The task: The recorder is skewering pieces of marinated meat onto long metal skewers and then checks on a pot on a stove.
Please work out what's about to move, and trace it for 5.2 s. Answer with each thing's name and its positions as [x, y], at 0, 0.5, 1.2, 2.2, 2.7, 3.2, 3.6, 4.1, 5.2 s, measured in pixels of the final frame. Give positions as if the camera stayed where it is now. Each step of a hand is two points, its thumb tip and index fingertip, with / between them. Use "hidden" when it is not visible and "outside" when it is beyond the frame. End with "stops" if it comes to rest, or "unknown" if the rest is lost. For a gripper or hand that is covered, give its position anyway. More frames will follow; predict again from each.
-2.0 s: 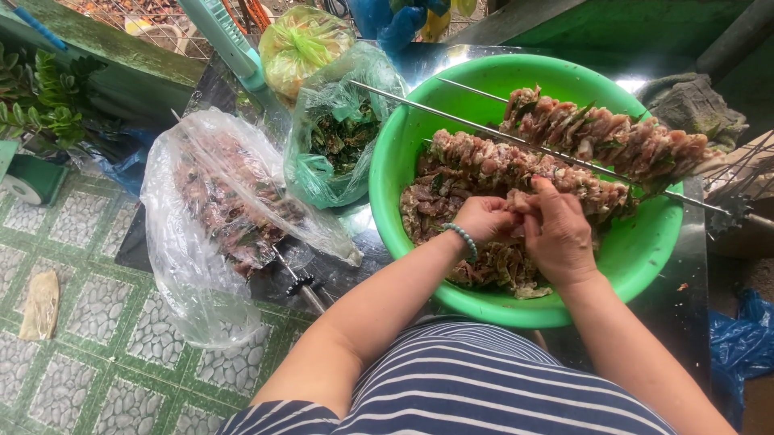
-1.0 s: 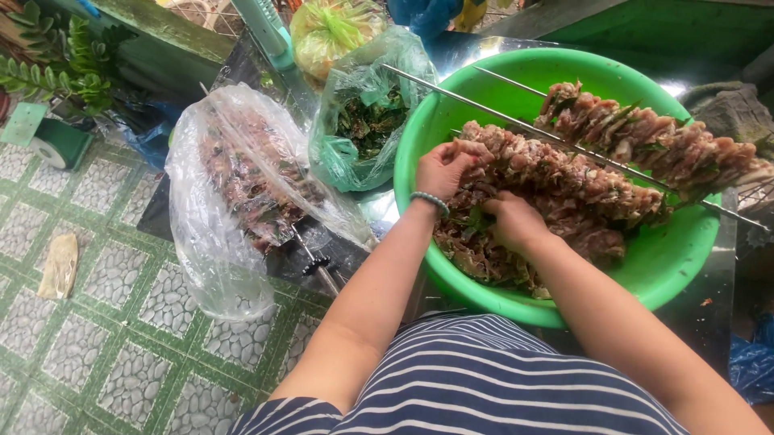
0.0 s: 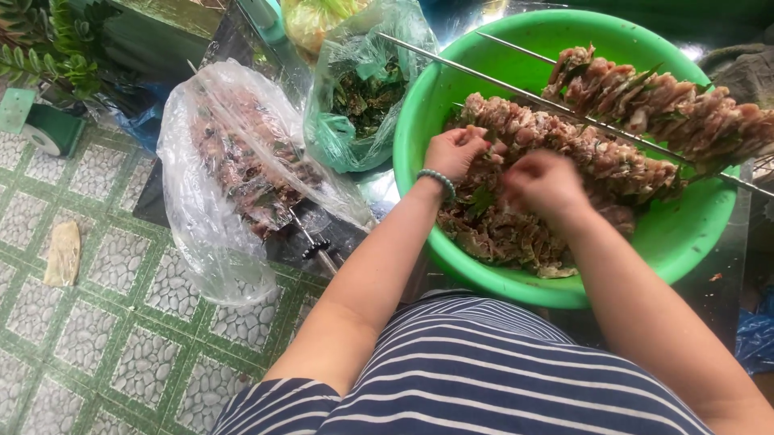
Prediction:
folded piece of marinated meat: [481, 140] [479, 148] [478, 148] [504, 172] [487, 162] [492, 153] [498, 154] [496, 155] [500, 164]
left hand: [485, 143]/[487, 135] [490, 159]/[487, 153] [490, 160]/[490, 149] [504, 178]/[505, 175] [487, 153]/[494, 161] [485, 150]/[491, 146] [484, 145]/[489, 146] [495, 160]/[498, 155] [500, 171]/[505, 157]
right hand: [507, 177]/[506, 177] [502, 215]/[502, 209] [521, 197]/[518, 191] [529, 162]/[528, 152] [506, 184]/[496, 163] [495, 178]/[517, 127] [496, 168]/[513, 144] [510, 161]/[506, 151] [512, 171]/[511, 160]

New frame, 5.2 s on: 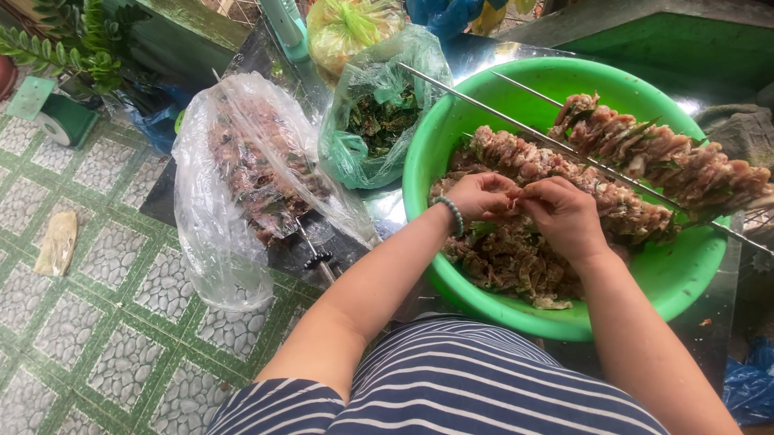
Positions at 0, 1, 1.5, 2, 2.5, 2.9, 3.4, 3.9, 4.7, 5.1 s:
multi-prong metal skewer loaded with meat: [622, 164] [622, 164] [622, 164] [622, 164] [655, 202] [665, 202] [664, 203] [663, 195] [638, 173] [638, 173]
folded piece of marinated meat: [510, 195] [509, 182] [514, 190] [517, 189] [481, 86] [498, 83] [530, 95] [590, 122] [579, 110] [579, 110]
dark herb leaf: hidden hidden [540, 200] [530, 196] [495, 95] [506, 95] [526, 108] hidden hidden hidden
left hand: [509, 202]/[515, 189] [507, 173]/[516, 177] [512, 187]/[515, 183] [520, 198]/[519, 187] [492, 87]/[478, 79] [502, 88]/[495, 80] [522, 103]/[519, 88] [576, 140]/[578, 106] [530, 177]/[531, 167] [548, 230]/[565, 214]
right hand: [522, 203]/[523, 192] [577, 194]/[571, 182] [550, 209]/[547, 199] [545, 202]/[539, 197] [752, 248]/outside [735, 243]/[751, 227] [735, 242]/[752, 223] [749, 235]/outside [570, 256]/[571, 238] [584, 233]/[579, 214]

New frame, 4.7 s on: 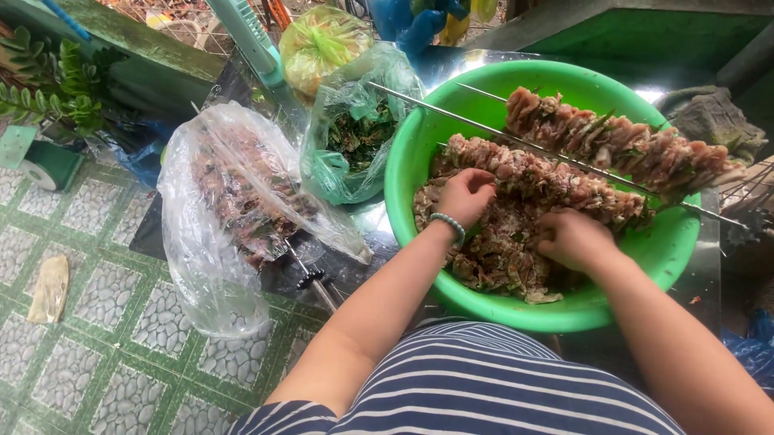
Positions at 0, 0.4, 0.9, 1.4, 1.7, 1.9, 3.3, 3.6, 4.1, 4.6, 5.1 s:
multi-prong metal skewer loaded with meat: [590, 161] [590, 161] [590, 161] [590, 161] [590, 161] [590, 161] [590, 161] [590, 161] [590, 161] [590, 161] [564, 197]
marinated meat slice: hidden [535, 220] [530, 209] [502, 199] [509, 221] [509, 215] [451, 190] [450, 193] [468, 193] [457, 194] [409, 128]
small green leaf: hidden hidden hidden hidden hidden hidden hidden [493, 211] [494, 187] [490, 192] hidden
left hand: [492, 186]/[492, 177] [519, 233]/[533, 213] [523, 212]/[528, 209] [503, 199]/[506, 195] [507, 221]/[517, 211] [508, 219]/[518, 212] [460, 179]/[458, 179] [468, 187]/[462, 183] [489, 193]/[488, 178] [482, 188]/[474, 180] [430, 128]/[420, 125]
right hand: [549, 252]/[545, 235] [549, 229]/[540, 212] [547, 221]/[557, 178] [528, 269]/[521, 259] [531, 219]/[529, 221] [531, 211]/[535, 211] [481, 241]/[470, 232] [503, 227]/[500, 218] [501, 195]/[500, 187] [531, 200]/[525, 189] [658, 208]/[740, 183]

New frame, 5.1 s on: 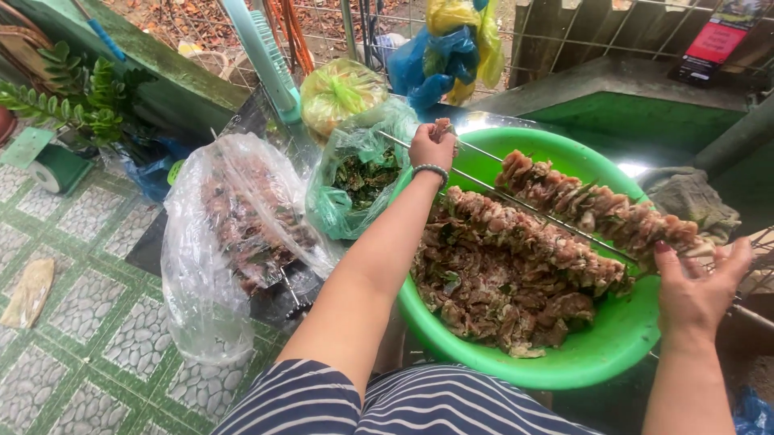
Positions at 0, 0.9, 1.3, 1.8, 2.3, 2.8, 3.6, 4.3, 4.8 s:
multi-prong metal skewer loaded with meat: [574, 221] [593, 214] [598, 196] [582, 204] [582, 204] [582, 204] [568, 217] [583, 202] [575, 204]
marinated meat slice: [441, 127] [501, 135] [538, 132] [513, 150] [513, 150] [513, 150] [513, 150] hidden hidden
small piece of marinated meat: hidden hidden hidden hidden [539, 256] [529, 251] [448, 136] [502, 132] [499, 138]
left hand: [450, 133]/[440, 129] [491, 145]/[498, 128] [511, 160]/[499, 116] [481, 198]/[470, 183] [526, 265]/[539, 254] [525, 262]/[533, 250] [452, 127]/[456, 134] [491, 145]/[506, 117] [484, 264]/[503, 256]
right hand: [661, 247]/[740, 236] [672, 243]/[688, 226] [675, 248]/[721, 240] [536, 285]/[529, 275] [545, 266]/[539, 259] [537, 258]/[533, 253] [653, 257]/[670, 239] [659, 250]/[678, 233] [682, 276]/[702, 269]

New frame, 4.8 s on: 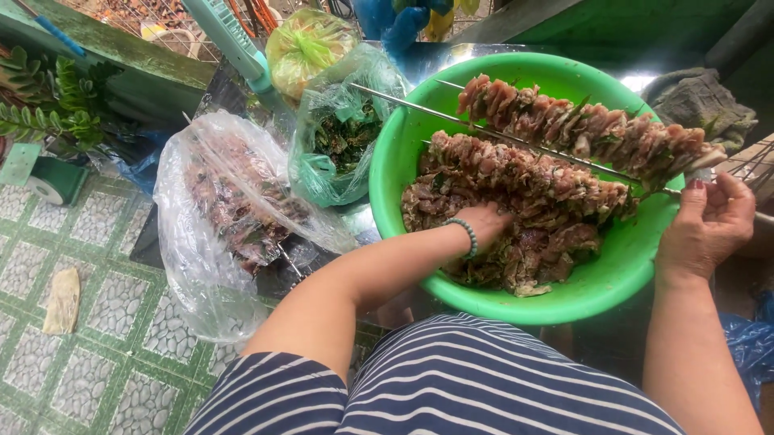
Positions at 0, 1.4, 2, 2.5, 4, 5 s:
pale fatty strip of meat: hidden [520, 215] [505, 212] [503, 214] [479, 189] [437, 109]
left hand: [489, 231]/[508, 218] [498, 216]/[501, 213] [489, 206]/[494, 199] [494, 213]/[502, 201] [473, 183]/[473, 178] [435, 108]/[434, 97]
right hand: [694, 189]/[714, 177] [548, 211]/[549, 200] [563, 216]/[557, 207] [512, 222]/[511, 192] [570, 196]/[558, 174] [663, 178]/[671, 146]

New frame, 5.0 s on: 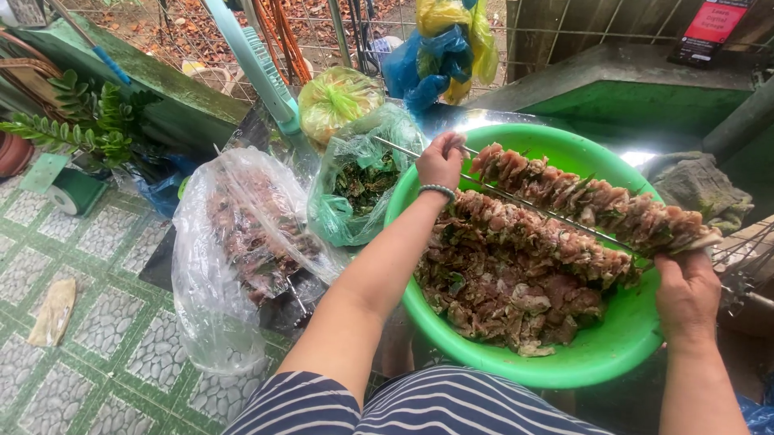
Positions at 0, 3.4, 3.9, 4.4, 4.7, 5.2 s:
multi-prong metal skewer loaded with meat: [568, 215] hidden hidden [558, 193] [583, 210] [583, 210]
dark green leaf: hidden hidden hidden [378, 155] [533, 230] [611, 268]
left hand: [456, 145]/[457, 135] [349, 179]/[340, 175] [358, 169]/[339, 173] [371, 166]/[369, 158] [508, 241]/[515, 231] [531, 296]/[540, 295]

